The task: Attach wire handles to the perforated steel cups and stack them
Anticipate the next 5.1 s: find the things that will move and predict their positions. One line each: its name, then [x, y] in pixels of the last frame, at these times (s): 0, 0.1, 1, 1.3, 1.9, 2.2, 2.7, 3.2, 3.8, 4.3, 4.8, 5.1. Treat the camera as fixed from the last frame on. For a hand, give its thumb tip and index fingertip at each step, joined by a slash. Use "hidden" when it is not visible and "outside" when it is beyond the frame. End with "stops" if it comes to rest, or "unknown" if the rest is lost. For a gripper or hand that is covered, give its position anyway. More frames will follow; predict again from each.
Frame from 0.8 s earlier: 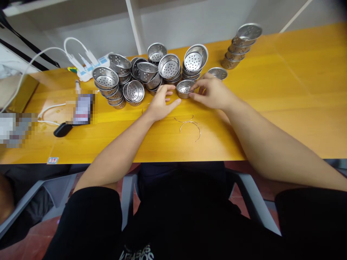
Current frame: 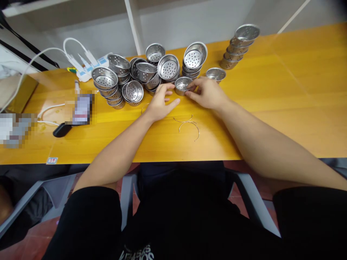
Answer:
perforated steel cup: [216, 74] [216, 74] [218, 66] [182, 90] [173, 90] [173, 91] [175, 92] [174, 92] [172, 93] [173, 95] [176, 100] [176, 102]
curved wire handle: [184, 121] [184, 121] [184, 121] [184, 121] [184, 121] [182, 112] [187, 108] [188, 104] [188, 100] [189, 92] [190, 82] [189, 86]
curved wire handle: [195, 125] [195, 125] [195, 125] [195, 125] [195, 125] [196, 121] [201, 123] stops
left hand: [176, 102]/[175, 88] [176, 102]/[175, 87] [174, 101]/[177, 89] [183, 107]/[178, 79] [178, 101]/[171, 80] [180, 102]/[173, 83] [181, 104]/[175, 84] [180, 104]/[175, 82] [180, 108]/[175, 83] [183, 110]/[177, 86] [183, 117]/[183, 91] [185, 119]/[183, 95]
right hand: [181, 93]/[184, 91] [180, 94]/[184, 90] [198, 77]/[207, 54] [172, 105]/[175, 73] [187, 128]/[188, 116] [192, 119]/[191, 117] [195, 118]/[197, 116] unknown

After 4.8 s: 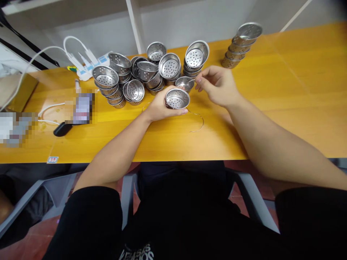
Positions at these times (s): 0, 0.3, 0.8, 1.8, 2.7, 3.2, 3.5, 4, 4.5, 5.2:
curved wire handle: [192, 81] [190, 85] [188, 88] [188, 88] [185, 92] [187, 89] [193, 84] [193, 84] [194, 86] [184, 94]
left hand: [185, 116]/[184, 90] [186, 118]/[184, 95] [185, 116]/[183, 93] [186, 112]/[177, 90] [191, 112]/[181, 92] [190, 115]/[182, 93] [189, 108]/[179, 87] [188, 109]/[181, 89] [188, 111]/[182, 90] [193, 114]/[184, 91]
right hand: [189, 80]/[198, 83] [186, 88]/[194, 89] [183, 91]/[184, 90] [178, 94]/[183, 94] [176, 93]/[180, 94] [187, 89]/[189, 92] [191, 80]/[194, 73] [179, 94]/[190, 93] [178, 92]/[189, 94] [177, 94]/[183, 94]

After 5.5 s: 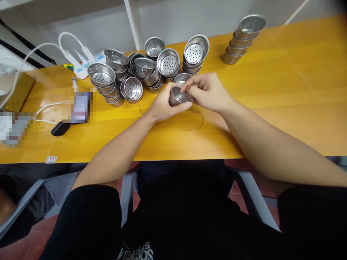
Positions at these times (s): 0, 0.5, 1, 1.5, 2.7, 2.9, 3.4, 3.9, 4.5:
perforated steel cup: [179, 96] [178, 96] [177, 95] [177, 92] [185, 77] [187, 74] [183, 78] [183, 79] [181, 80]
curved wire handle: [183, 92] [181, 92] [181, 93] [180, 92] [188, 83] [188, 81] hidden hidden hidden
left hand: [191, 107]/[182, 90] [186, 109]/[181, 89] [185, 107]/[180, 88] [185, 105]/[178, 84] [181, 97]/[173, 78] [179, 96]/[173, 80] [180, 96]/[176, 74] [179, 96]/[177, 81] [175, 94]/[173, 86]
right hand: [176, 90]/[182, 93] [182, 101]/[188, 97] [180, 104]/[186, 98] [182, 89]/[185, 86] [184, 91]/[188, 83] [185, 88]/[190, 82] [182, 92]/[186, 84] [183, 91]/[185, 82] [180, 93]/[182, 81]

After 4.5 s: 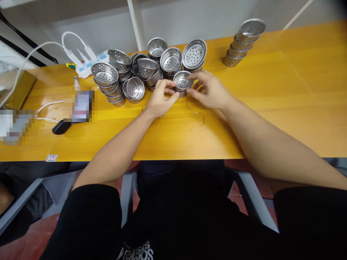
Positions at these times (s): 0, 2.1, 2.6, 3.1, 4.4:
perforated steel cup: [183, 81] [188, 76] stops
perforated steel cup: [252, 30] hidden hidden [262, 10] [168, 79]
perforated steel cup: [245, 41] hidden hidden [240, 27] [212, 80]
left hand: [176, 94]/[174, 87] [179, 103]/[180, 98] [178, 103]/[180, 99] [179, 100]/[181, 94] [163, 86]/[169, 78]

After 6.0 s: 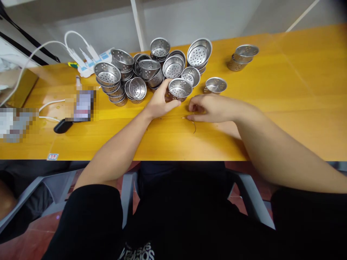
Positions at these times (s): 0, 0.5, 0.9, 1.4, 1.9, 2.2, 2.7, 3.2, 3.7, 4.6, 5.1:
curved wire handle: [194, 126] [195, 126] [194, 125] [190, 130] [190, 130] [190, 130] [190, 130] [185, 126] [186, 125] [190, 127] [190, 127]
curved wire handle: [188, 116] [194, 110] [193, 110] [189, 112] [190, 111] [191, 113] [188, 113] [181, 116] [184, 117] [181, 118] [188, 105]
right hand: [188, 118]/[192, 113] [200, 125]/[203, 122] [197, 124]/[199, 124] [196, 118]/[196, 115] [195, 118]/[200, 118] [204, 121]/[203, 124] [200, 122]/[200, 122] [188, 129]/[188, 121] [198, 126]/[195, 129] [194, 126]/[195, 126] [192, 107]/[188, 103]

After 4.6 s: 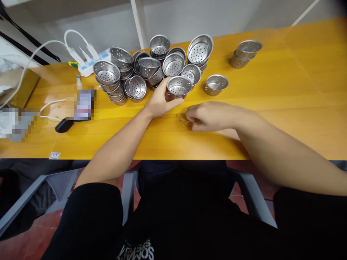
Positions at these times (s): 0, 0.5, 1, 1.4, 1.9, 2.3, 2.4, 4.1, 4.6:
perforated steel cup: [178, 87] [178, 87] [184, 99] [185, 101] [179, 90] [175, 87] [176, 87] [178, 83] [176, 87]
curved wire handle: [182, 116] [188, 103] [197, 79] [193, 89] [197, 83] [199, 85] stops
left hand: [180, 103]/[179, 80] [180, 102]/[179, 80] [184, 118]/[188, 89] [183, 117]/[188, 93] [185, 106]/[179, 75] [183, 101]/[176, 73] [183, 102]/[177, 72] [181, 97]/[177, 69] [185, 99]/[177, 73]
right hand: [194, 125]/[196, 125] [192, 106]/[188, 101] [199, 78]/[199, 77] [186, 96]/[186, 96] [189, 88]/[194, 87] [188, 90]/[193, 85] [190, 86]/[193, 86] [193, 86]/[192, 84] [192, 85]/[193, 84]

